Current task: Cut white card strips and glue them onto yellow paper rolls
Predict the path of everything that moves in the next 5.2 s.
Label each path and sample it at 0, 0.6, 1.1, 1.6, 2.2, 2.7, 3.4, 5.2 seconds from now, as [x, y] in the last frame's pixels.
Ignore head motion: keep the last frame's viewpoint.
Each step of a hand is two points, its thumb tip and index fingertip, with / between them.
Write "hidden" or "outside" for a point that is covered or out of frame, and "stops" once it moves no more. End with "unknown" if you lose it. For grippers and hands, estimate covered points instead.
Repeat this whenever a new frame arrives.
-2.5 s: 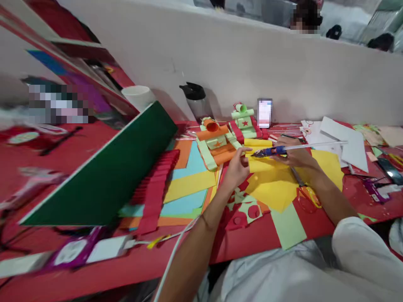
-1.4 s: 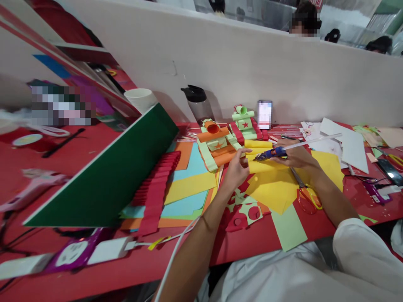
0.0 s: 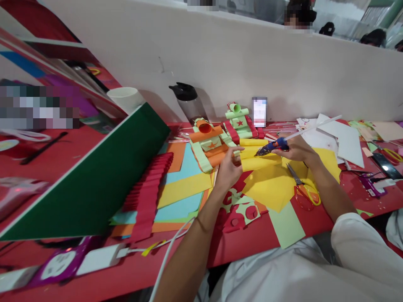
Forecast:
blue hot glue gun: [275, 145] [278, 143] [285, 141] [286, 140] [288, 139] [289, 138] [291, 136] [274, 146]
right hand: [271, 150]/[280, 151] [274, 148]/[280, 149] [284, 146]/[291, 147] unknown

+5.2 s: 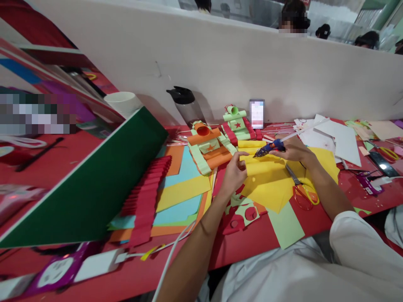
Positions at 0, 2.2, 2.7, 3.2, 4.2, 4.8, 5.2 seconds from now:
blue hot glue gun: [272, 147] [274, 144] [278, 141] [281, 140] [277, 143] [268, 148] [284, 137]
right hand: [267, 152]/[278, 153] [271, 149]/[275, 150] [275, 147]/[280, 149] [279, 146]/[283, 148] [273, 148]/[279, 149] [264, 153]/[275, 153] [282, 141]/[286, 146]

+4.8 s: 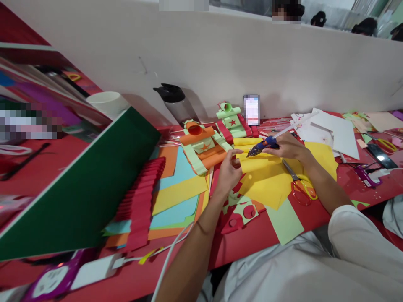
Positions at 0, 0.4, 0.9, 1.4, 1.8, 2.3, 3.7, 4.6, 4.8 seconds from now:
blue hot glue gun: [264, 144] [280, 133] [293, 114] [294, 117] [288, 120] [278, 131] stops
left hand: [253, 167]/[242, 154] [250, 164]/[237, 152] [247, 163]/[235, 152] [248, 162]/[235, 152] [248, 164]/[236, 152] [248, 164]/[237, 152] [254, 171]/[248, 157] [256, 175]/[254, 168] [256, 176]/[257, 168]
right hand: [261, 150]/[272, 150] [279, 137]/[283, 142] [293, 126]/[293, 129] [290, 130]/[294, 126] [287, 130]/[290, 127] [279, 138]/[282, 133] [267, 163]/[261, 160] unknown

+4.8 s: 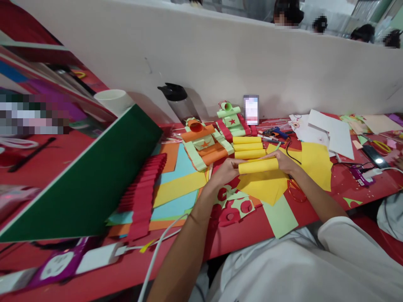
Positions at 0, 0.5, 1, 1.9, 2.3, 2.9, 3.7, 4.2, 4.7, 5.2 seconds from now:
wide yellow paper roll: [258, 167] [258, 169] [258, 163] [261, 166] [260, 161] [267, 155] [257, 160] [259, 172] [257, 171] [255, 163]
left hand: [253, 173]/[254, 166] [256, 177]/[259, 162] [253, 168]/[254, 162] [256, 171]/[256, 167] [250, 164]/[250, 164] [244, 154]/[248, 154] [249, 162]/[248, 160] [254, 176]/[259, 171] [252, 172]/[253, 169] [235, 158]/[236, 158]
right hand: [264, 171]/[256, 159] [265, 173]/[255, 163] [268, 160]/[264, 156] [266, 166]/[260, 162] [273, 159]/[270, 157] [275, 156]/[279, 153] [275, 157]/[269, 147] [265, 170]/[260, 168] [273, 169]/[265, 164] [273, 157]/[267, 158]

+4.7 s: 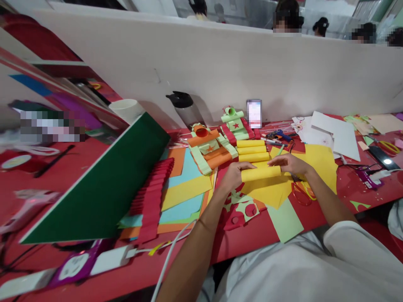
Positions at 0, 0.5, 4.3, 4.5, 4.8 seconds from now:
wide yellow paper roll: [261, 174] [259, 166] stops
left hand: [256, 175]/[257, 172] [239, 161]/[240, 161] unknown
right hand: [277, 172]/[269, 167] [277, 160]/[271, 161] [267, 164]/[263, 151] stops

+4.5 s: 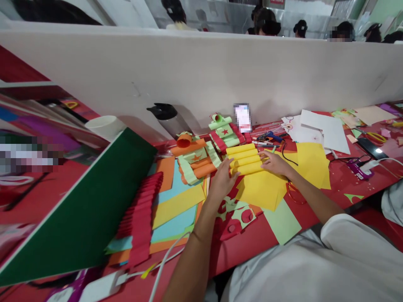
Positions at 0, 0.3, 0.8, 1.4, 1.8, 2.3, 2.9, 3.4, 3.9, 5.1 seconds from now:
wide yellow paper roll: [249, 169] [250, 168] [244, 165] [265, 147] [280, 141] [276, 148] [295, 137] [278, 145] [274, 153] [268, 169]
left hand: [238, 171]/[235, 159] [243, 172]/[239, 163] [250, 172]/[247, 165] [219, 159]/[218, 158] [217, 187]/[216, 182] [246, 200]/[241, 186] [252, 193]/[254, 181] [258, 153]/[258, 154] [260, 152]/[261, 153] [267, 164]/[266, 168]
right hand: [261, 166]/[256, 155] [261, 164]/[256, 153] [256, 167]/[254, 149] [272, 143]/[273, 137] [286, 134]/[286, 133] [279, 140]/[279, 137] [300, 129]/[302, 126] [278, 147]/[277, 139] [273, 156]/[268, 144] [260, 181]/[259, 173]

